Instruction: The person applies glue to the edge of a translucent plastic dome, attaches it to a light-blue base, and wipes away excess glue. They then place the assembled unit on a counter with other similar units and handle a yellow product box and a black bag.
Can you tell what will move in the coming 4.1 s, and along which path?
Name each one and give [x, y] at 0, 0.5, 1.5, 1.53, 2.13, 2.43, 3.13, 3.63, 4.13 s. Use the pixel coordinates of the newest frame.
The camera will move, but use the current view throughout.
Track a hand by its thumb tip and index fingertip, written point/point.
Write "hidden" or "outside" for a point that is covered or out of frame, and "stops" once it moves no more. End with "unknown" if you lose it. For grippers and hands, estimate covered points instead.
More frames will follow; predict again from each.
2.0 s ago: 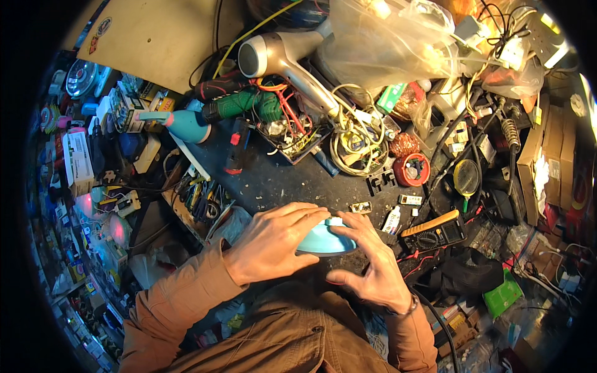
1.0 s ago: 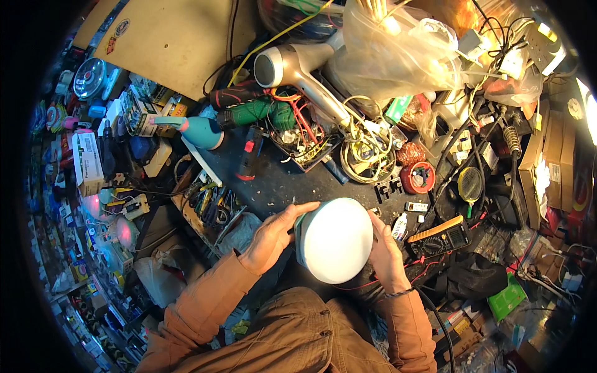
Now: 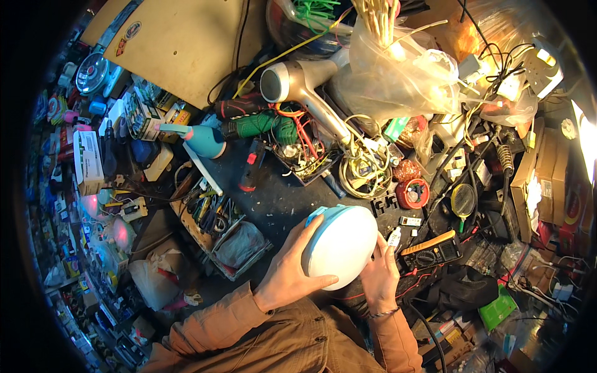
round lamp with translucent dome and light-blue base: [340, 246] [346, 245] [329, 267] [329, 267] [332, 254] [330, 253] [340, 243] [351, 239] [362, 241]
left hand: [337, 281]/[319, 216] [339, 287]/[327, 219] [293, 271]/[305, 223] [293, 272]/[306, 224] [294, 253]/[320, 237] [299, 258]/[316, 240] [310, 256]/[319, 236] [314, 249]/[318, 227] [321, 233]/[338, 212]
right hand: [393, 244]/[371, 229] [395, 246]/[379, 228] [342, 289]/[359, 256] [342, 289]/[359, 256] [334, 292]/[374, 240] [336, 287]/[370, 244] [337, 283]/[385, 225] [365, 265]/[387, 221] [402, 253]/[372, 239]

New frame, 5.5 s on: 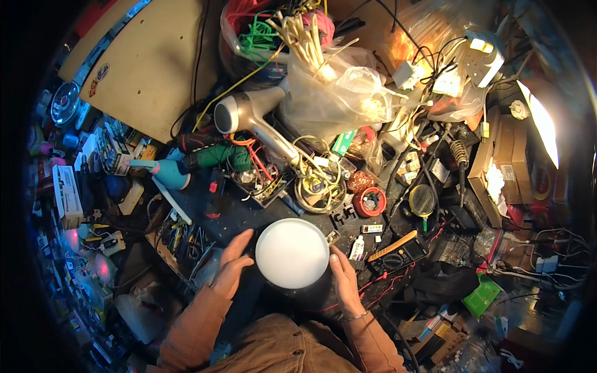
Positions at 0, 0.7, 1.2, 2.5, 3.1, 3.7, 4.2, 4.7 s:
round lamp with translucent dome and light-blue base: [292, 254] [292, 254] [292, 254] [292, 254] [289, 252] [294, 249] [303, 263] [303, 265]
white tissue: [494, 180] [494, 180] [494, 180] [313, 299] [336, 260] [332, 268] [342, 260] [338, 260]
left hand: [252, 257]/[251, 231] [205, 247]/[276, 250] [228, 244]/[290, 248] [307, 300]/[315, 294] [260, 257]/[255, 251] [273, 255]/[265, 247] [294, 285]/[274, 253] [295, 292]/[279, 251]
right hand: [331, 256]/[330, 245] [480, 200]/[485, 191] [480, 198]/[492, 191] [327, 288]/[319, 286] [345, 266]/[343, 254] [335, 268]/[333, 259] [346, 271]/[343, 255] [346, 271]/[345, 252]

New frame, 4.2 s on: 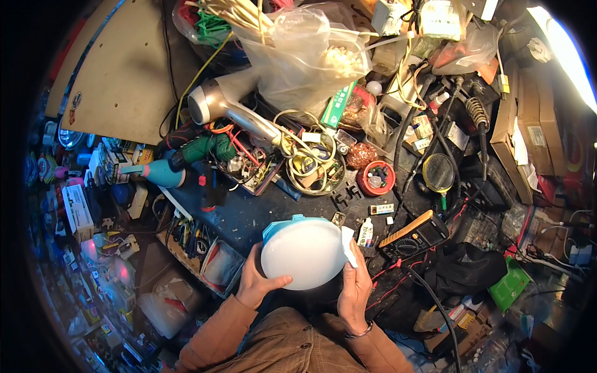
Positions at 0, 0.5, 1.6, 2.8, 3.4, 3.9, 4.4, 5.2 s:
round lamp with translucent dome and light-blue base: [303, 253] [300, 256] [276, 236] [276, 237] [286, 238] [287, 245] [282, 248] [291, 237]
white tissue: [349, 246] [340, 249] [328, 226] [299, 217] [337, 219] [324, 225] [341, 230] [265, 262]
left hand: [292, 278]/[274, 242] [294, 285]/[273, 242] [269, 264]/[261, 219] [278, 262]/[260, 214] [280, 267]/[262, 216] [282, 271]/[262, 216] [278, 276]/[255, 234] [287, 261]/[266, 222]
right hand: [350, 262]/[349, 242] [342, 265]/[342, 241] [340, 220]/[342, 211] [308, 233]/[306, 218] [347, 217]/[340, 211] [330, 230]/[325, 220] [344, 231]/[348, 217] [285, 282]/[265, 261]

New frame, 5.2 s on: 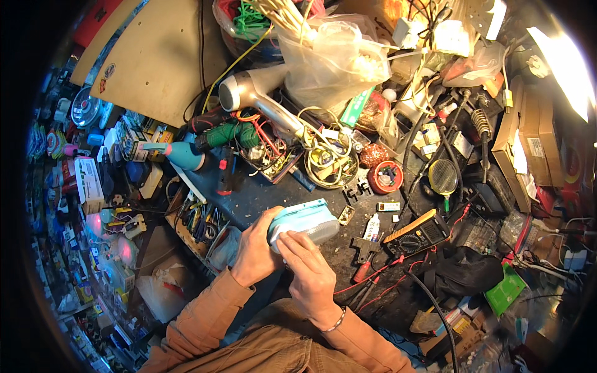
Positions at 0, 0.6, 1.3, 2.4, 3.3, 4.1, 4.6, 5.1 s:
white tissue: [279, 242] [341, 224] [362, 237] [320, 230] [327, 232] [348, 228] [358, 230] [349, 229]
left hand: [297, 246]/[282, 207] [298, 257]/[288, 214] [301, 258]/[298, 210] [301, 256]/[296, 205] [294, 258]/[288, 212] [301, 260]/[293, 217] [298, 252]/[294, 209] [294, 256]/[287, 209]
right hand: [295, 264]/[279, 241] [341, 232]/[345, 219] [368, 229]/[366, 214] [330, 240]/[330, 226] [332, 234]/[335, 225] [349, 230]/[353, 221] [363, 226]/[362, 221] [352, 227]/[354, 215]

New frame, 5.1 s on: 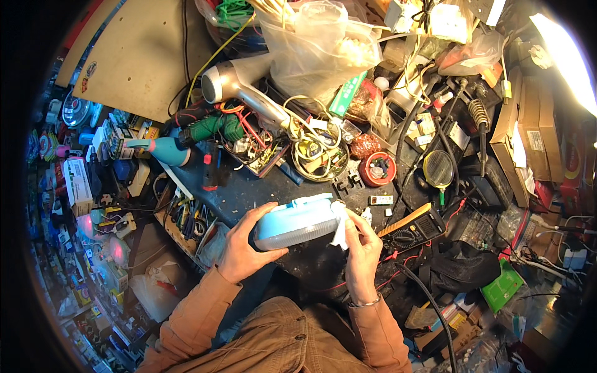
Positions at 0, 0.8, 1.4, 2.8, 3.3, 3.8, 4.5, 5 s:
round lamp with translucent dome and light-blue base: [295, 223] [308, 219] [300, 223] [312, 219] [314, 227] [309, 234] [318, 216] [279, 212]
white tissue: [340, 225] [332, 225] [340, 219] [353, 208] [367, 231] [353, 228] [281, 246] [340, 264]
left hand: [282, 253]/[273, 204] [296, 241]/[294, 197] [288, 246]/[284, 203] [304, 247]/[297, 205] [295, 254]/[305, 217] [299, 258]/[296, 212] [299, 238]/[294, 191] [247, 212]/[261, 210]
right hand: [342, 222]/[345, 209] [336, 230]/[341, 216] [342, 225]/[346, 210] [359, 212]/[361, 204] [374, 235]/[376, 224] [356, 230]/[354, 226] [304, 248]/[296, 234] [351, 260]/[344, 256]

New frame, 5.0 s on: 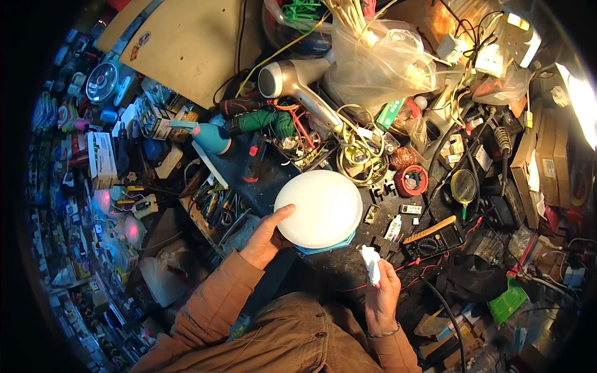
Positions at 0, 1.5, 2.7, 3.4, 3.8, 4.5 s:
round lamp with translucent dome and light-blue base: [318, 211] [292, 227] [289, 247] [331, 272] [339, 277] [320, 268]
white tissue: [371, 264] [544, 221] [537, 171] stops
left hand: [290, 206]/[299, 207] [261, 235]/[262, 215] [259, 260]/[266, 243] [298, 283]/[302, 257] [306, 282]/[316, 266] [283, 276]/[298, 249]
right hand: [380, 262]/[373, 257] [541, 233]/[544, 229] [402, 311]/[392, 313] [462, 301]/[482, 269] [469, 283]/[469, 269] [480, 298]/[479, 283]

